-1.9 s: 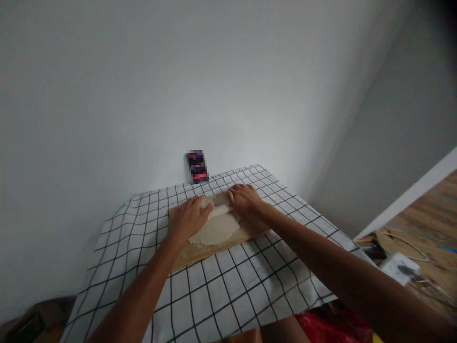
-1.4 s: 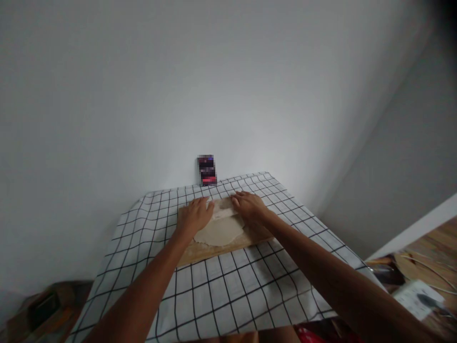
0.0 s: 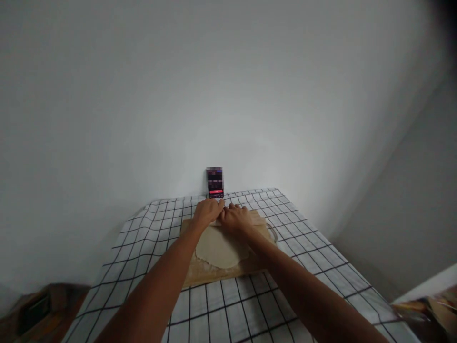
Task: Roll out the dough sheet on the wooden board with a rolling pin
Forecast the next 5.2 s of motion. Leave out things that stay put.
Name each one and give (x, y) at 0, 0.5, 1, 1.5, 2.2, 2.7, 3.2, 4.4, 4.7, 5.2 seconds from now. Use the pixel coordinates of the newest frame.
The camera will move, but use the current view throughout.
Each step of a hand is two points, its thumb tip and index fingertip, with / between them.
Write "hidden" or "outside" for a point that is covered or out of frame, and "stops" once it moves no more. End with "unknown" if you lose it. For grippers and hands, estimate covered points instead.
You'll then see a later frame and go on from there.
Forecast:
wooden rolling pin: (226, 222) (231, 218) (227, 226) (226, 239) (224, 241) (262, 207) (266, 204) stops
flat dough sheet: (221, 245) (221, 245) (221, 245) (221, 245) (221, 245) (221, 245) (232, 243) (222, 237) stops

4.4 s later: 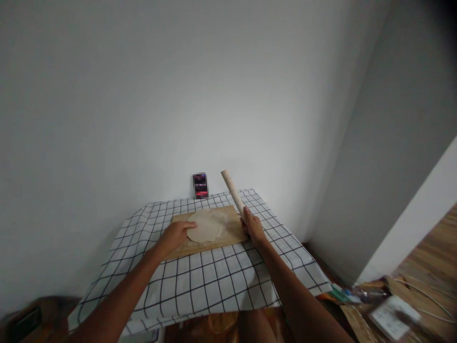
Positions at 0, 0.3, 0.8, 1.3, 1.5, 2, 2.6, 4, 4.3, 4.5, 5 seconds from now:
left hand: (187, 230)/(197, 226) (207, 241)/(213, 233) (211, 238)/(214, 238) (211, 236)/(215, 240) (212, 235)/(215, 240) (212, 234)/(214, 236) (212, 234)/(213, 235) (206, 240)/(215, 237) stops

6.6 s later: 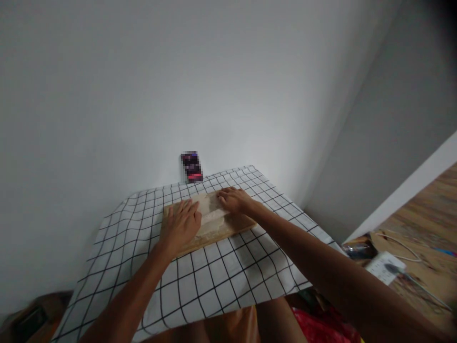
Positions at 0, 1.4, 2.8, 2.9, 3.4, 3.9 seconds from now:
right hand: (219, 197)/(217, 197) (220, 199)/(218, 200) (214, 197)/(212, 197) (218, 203)/(217, 201) (212, 197)/(210, 197) (208, 195)/(207, 194)

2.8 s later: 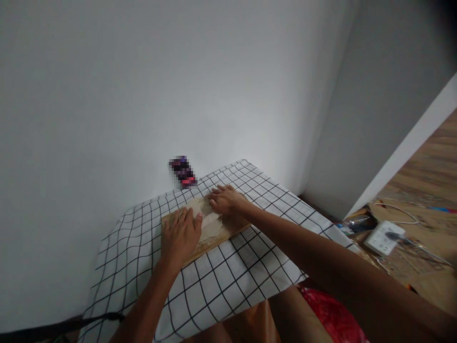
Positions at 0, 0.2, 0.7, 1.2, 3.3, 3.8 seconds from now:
wooden rolling pin: (209, 218) (211, 222) (210, 219) (207, 215) (214, 216) (219, 226)
right hand: (209, 201)/(208, 200) (215, 206)/(213, 204) (207, 201)/(206, 200) (203, 199)/(203, 198) (218, 201)/(217, 202) (226, 228)/(225, 211)

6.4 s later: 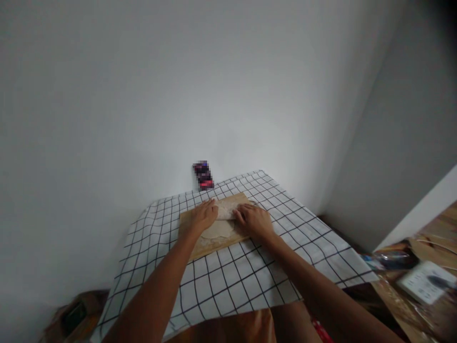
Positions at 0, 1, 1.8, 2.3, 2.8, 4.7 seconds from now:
wooden rolling pin: (226, 215) (226, 221) (231, 214) (230, 215) (224, 226) (223, 207)
left hand: (214, 207)/(215, 203) (213, 220)/(213, 209) (228, 190)/(233, 186) (219, 196)/(223, 193) (209, 229)/(211, 216) unknown

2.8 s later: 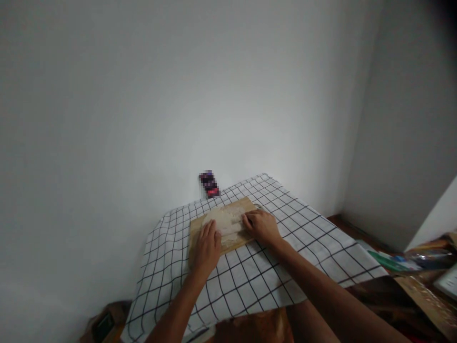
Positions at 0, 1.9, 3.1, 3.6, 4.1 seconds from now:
wooden rolling pin: (231, 230) (228, 212) (245, 194) stops
right hand: (244, 215)/(246, 223) (240, 217)/(247, 220) (253, 204)/(256, 216) stops

